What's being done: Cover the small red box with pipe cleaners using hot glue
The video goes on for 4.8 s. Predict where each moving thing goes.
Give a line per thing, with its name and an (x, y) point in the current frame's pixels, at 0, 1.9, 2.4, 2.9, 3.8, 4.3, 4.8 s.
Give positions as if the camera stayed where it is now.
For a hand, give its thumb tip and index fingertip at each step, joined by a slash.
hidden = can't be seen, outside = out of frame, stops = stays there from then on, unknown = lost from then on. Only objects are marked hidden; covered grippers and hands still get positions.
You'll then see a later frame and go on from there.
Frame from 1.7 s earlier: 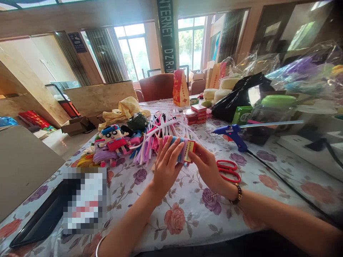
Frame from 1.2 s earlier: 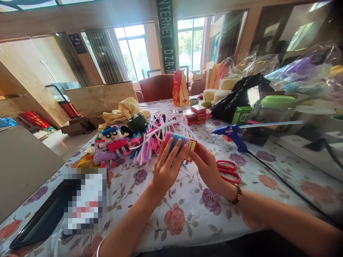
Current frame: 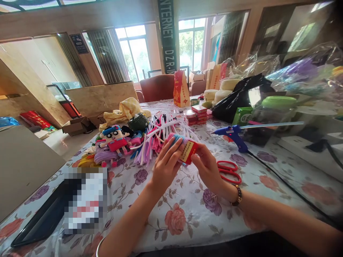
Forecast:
small red box wrapped in pipe cleaners: (183, 148) (171, 142) (171, 143) (171, 143) (170, 144) (168, 144) (166, 145)
blue hot glue gun: (234, 135) (234, 135) hidden hidden (216, 130) (211, 135) (215, 132)
left hand: (184, 159)/(187, 146) (177, 145)/(171, 138) (177, 145)/(170, 140) (176, 145)/(170, 139) (176, 148)/(169, 140) (175, 148)/(166, 140) (172, 149)/(165, 140)

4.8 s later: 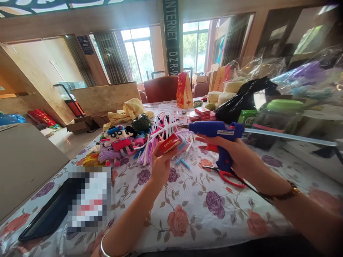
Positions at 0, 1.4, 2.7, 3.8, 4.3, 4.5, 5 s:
right hand: (206, 140)/(206, 140) (201, 145)/(203, 142) (201, 145)/(202, 143) (201, 146)/(202, 145) (201, 147)/(206, 151) stops

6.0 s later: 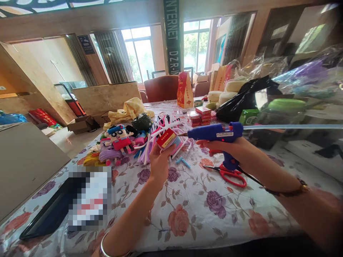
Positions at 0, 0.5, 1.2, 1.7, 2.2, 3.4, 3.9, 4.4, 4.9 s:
small red box wrapped in pipe cleaners: (168, 141) (170, 143) (172, 143) (173, 142) (176, 145) (176, 148) (178, 149) (185, 150) (190, 144)
blue hot glue gun: (221, 135) (244, 118) (239, 133) stops
left hand: (177, 145)/(168, 137) (178, 146)/(169, 137) (180, 148)/(172, 139) (181, 148)/(173, 140) (186, 151)/(176, 137) (186, 154)/(177, 139) (187, 156)/(178, 141) (182, 153)/(185, 142) (188, 158)/(189, 138)
right hand: (204, 143)/(202, 139) (229, 121)/(228, 122) (226, 136)/(230, 141) (227, 141)/(239, 143) unknown

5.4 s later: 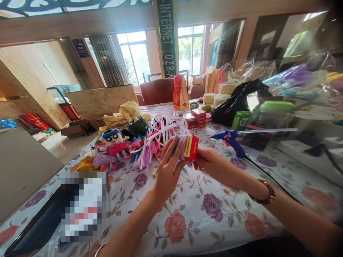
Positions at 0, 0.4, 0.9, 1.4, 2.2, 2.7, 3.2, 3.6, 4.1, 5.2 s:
small red box wrapped in pipe cleaners: (186, 146) (184, 150) (185, 156) (185, 160) (186, 163) (186, 163) (182, 158) (181, 154) (177, 152) (184, 152)
left hand: (184, 159)/(184, 141) (189, 161)/(176, 136) (188, 163)/(179, 141) (189, 165)/(181, 147) (193, 169)/(183, 150) (194, 169)/(185, 152) (191, 168)/(179, 146) (191, 169)/(176, 144) (187, 161)/(172, 144) (182, 153)/(180, 146)
right hand: (193, 157)/(195, 166) (195, 158)/(195, 165) (197, 160)/(190, 165) (198, 164)/(189, 165) (200, 164)/(190, 168) (201, 165)/(193, 169) (192, 160)/(197, 172) (188, 162)/(194, 174) (187, 160)/(191, 170) (196, 147)/(199, 150)

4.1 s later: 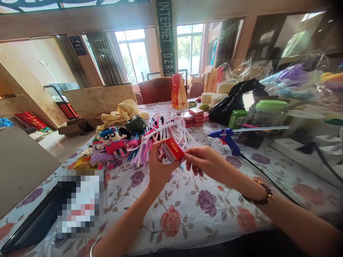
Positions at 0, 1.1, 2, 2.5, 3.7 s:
small red box wrapped in pipe cleaners: (173, 150) (180, 150) (177, 148) (176, 152) (174, 145)
left hand: (182, 158)/(168, 141) (178, 150)/(176, 144) (180, 155)/(170, 144) (172, 155)/(168, 151) (167, 151)/(164, 138)
right hand: (182, 157)/(186, 166) (191, 145)/(194, 148) (187, 145)/(188, 152) (187, 145)/(188, 150) (186, 146)/(175, 150)

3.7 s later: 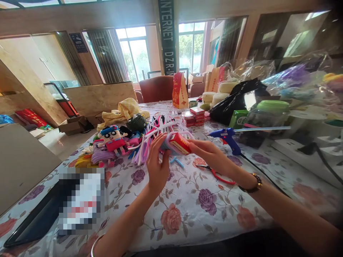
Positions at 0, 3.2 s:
small red box wrapped in pipe cleaners: (176, 143) (169, 145)
blue hot glue gun: (227, 137) (233, 123)
left hand: (168, 150)/(166, 137) (178, 152)/(165, 137)
right hand: (187, 145)/(177, 148) (223, 121)/(224, 127)

